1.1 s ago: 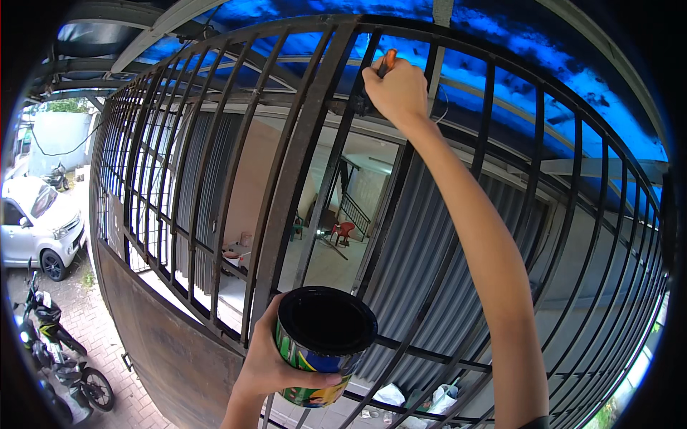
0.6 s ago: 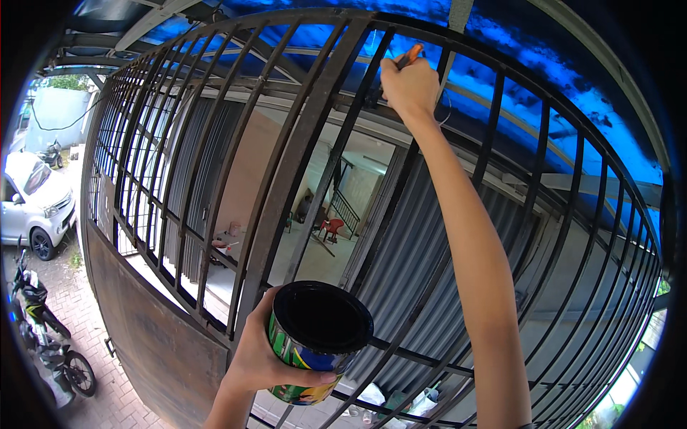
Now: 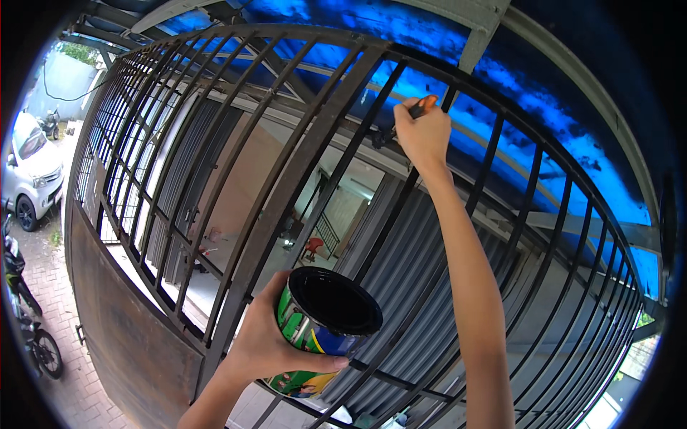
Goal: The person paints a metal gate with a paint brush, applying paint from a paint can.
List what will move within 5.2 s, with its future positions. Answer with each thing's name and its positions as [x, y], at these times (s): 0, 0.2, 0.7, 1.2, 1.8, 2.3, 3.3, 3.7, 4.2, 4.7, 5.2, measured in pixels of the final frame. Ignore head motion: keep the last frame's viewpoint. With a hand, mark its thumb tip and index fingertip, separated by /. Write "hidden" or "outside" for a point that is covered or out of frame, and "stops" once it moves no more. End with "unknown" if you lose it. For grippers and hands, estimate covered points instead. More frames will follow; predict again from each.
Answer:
green and blue can of black paint: [323, 331] [330, 332] [329, 335] [328, 338] [335, 344] [331, 346] [328, 346] stops
paint brush with orange-tipped handle: [405, 118] [395, 120] [403, 111] [407, 106] [386, 98] [374, 111] [379, 103] [419, 112] [417, 111] [383, 120] [397, 77]
right hand: [398, 105]/[400, 115] [400, 106]/[403, 116] [397, 98]/[405, 108] [395, 105]/[404, 111] [379, 104]/[388, 104] [374, 114]/[383, 112] [375, 96]/[384, 104] [411, 102]/[417, 115] [410, 95]/[407, 106] [378, 124]/[387, 118] [379, 74]/[385, 85]

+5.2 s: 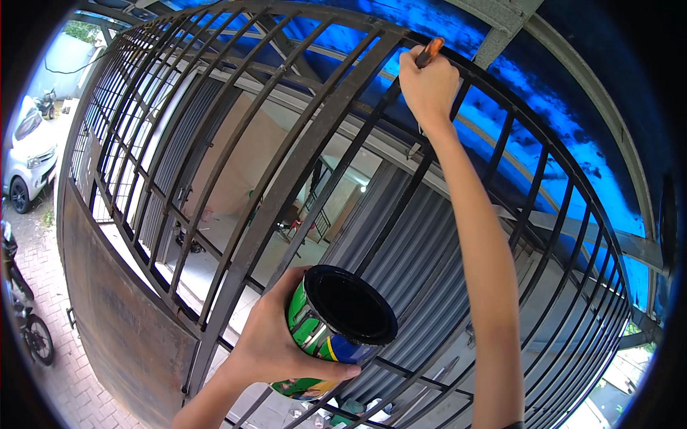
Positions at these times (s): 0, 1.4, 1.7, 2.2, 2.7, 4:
green and blue can of black paint: [335, 330] [313, 323] [317, 317] [328, 323] [332, 328] [337, 352]
paint brush with orange-tipped handle: [419, 65] [353, 71] [385, 83] [391, 81] [379, 61] [403, 78]
left hand: [354, 367]/[325, 280] [335, 358]/[306, 277] [340, 353]/[309, 272] [348, 356]/[320, 277] [349, 361]/[323, 283] [354, 383]/[331, 308]
right hand: [401, 60]/[405, 72] [348, 64]/[354, 69] [379, 70]/[381, 79] [382, 62]/[382, 72] [366, 61]/[371, 65] [390, 67]/[389, 75]

